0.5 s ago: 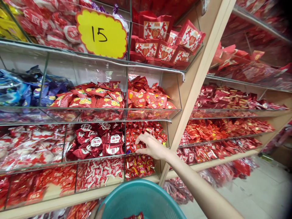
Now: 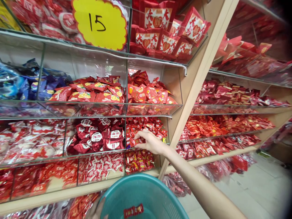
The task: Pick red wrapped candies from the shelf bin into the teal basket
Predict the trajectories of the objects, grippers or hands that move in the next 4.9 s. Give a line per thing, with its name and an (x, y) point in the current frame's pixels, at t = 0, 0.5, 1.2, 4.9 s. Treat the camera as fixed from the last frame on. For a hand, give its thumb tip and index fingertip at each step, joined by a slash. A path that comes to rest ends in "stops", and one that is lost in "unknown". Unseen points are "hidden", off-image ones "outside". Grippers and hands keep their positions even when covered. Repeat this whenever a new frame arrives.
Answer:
red wrapped candy: hidden (139, 138) (136, 212) hidden
right hand: (135, 147)/(135, 141) (136, 145)/(138, 138) (137, 218)/(136, 213) (151, 126)/(148, 123)

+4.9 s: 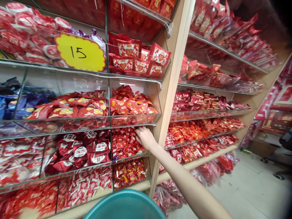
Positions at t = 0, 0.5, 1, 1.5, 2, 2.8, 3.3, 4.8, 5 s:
red wrapped candy: hidden hidden hidden (126, 135) (134, 145) outside outside outside outside
right hand: (137, 136)/(135, 133) (127, 138)/(125, 133) (124, 139)/(123, 134) (122, 140)/(123, 135) (130, 152)/(132, 148) outside outside outside outside

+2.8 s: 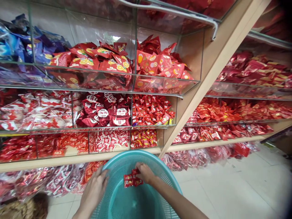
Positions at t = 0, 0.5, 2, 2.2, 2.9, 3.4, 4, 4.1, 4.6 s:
right hand: (139, 175)/(136, 171) (140, 180)/(139, 175) (138, 185)/(139, 175) (141, 181)/(141, 177) (140, 184)/(139, 175) (140, 181)/(139, 174) (139, 183)/(139, 173) (140, 180)/(139, 170) (149, 111)/(150, 110)

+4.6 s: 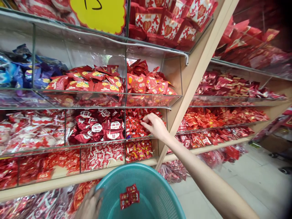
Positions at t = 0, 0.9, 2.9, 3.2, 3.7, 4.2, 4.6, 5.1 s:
red wrapped candy: hidden (140, 121) (123, 193) (123, 193) (123, 193) (123, 193) (123, 193) hidden
red wrapped candy: hidden hidden hidden hidden (136, 133) (138, 132) (132, 168) (126, 199)
right hand: (142, 123)/(143, 122) (137, 121)/(140, 122) (128, 177)/(127, 165) (139, 138)/(137, 131) (139, 137)/(136, 131) (141, 136)/(139, 132) (133, 174)/(132, 167) (125, 209)/(125, 198)

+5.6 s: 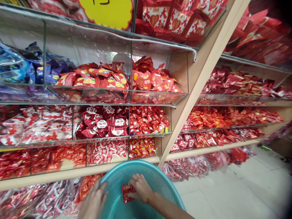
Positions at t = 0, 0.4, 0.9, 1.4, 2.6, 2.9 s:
red wrapped candy: hidden hidden (133, 118) (141, 122) (138, 177) (136, 181)
right hand: (128, 200)/(129, 188) (137, 130)/(137, 131) (131, 119)/(134, 122) (141, 122)/(144, 125) (139, 182)/(137, 179) (136, 183)/(134, 180)

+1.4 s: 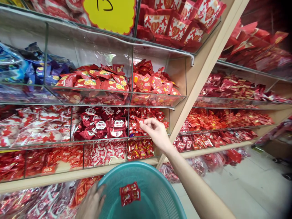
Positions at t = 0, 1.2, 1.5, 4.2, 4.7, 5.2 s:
red wrapped candy: (141, 123) (137, 179) (134, 183) (133, 184) (133, 184) hidden
red wrapped candy: hidden hidden hidden (148, 120) (151, 123) (133, 188)
right hand: (141, 124)/(144, 126) (138, 184)/(135, 181) (135, 185)/(133, 182) (146, 121)/(148, 118) (145, 127)/(147, 122) (133, 197)/(134, 188)

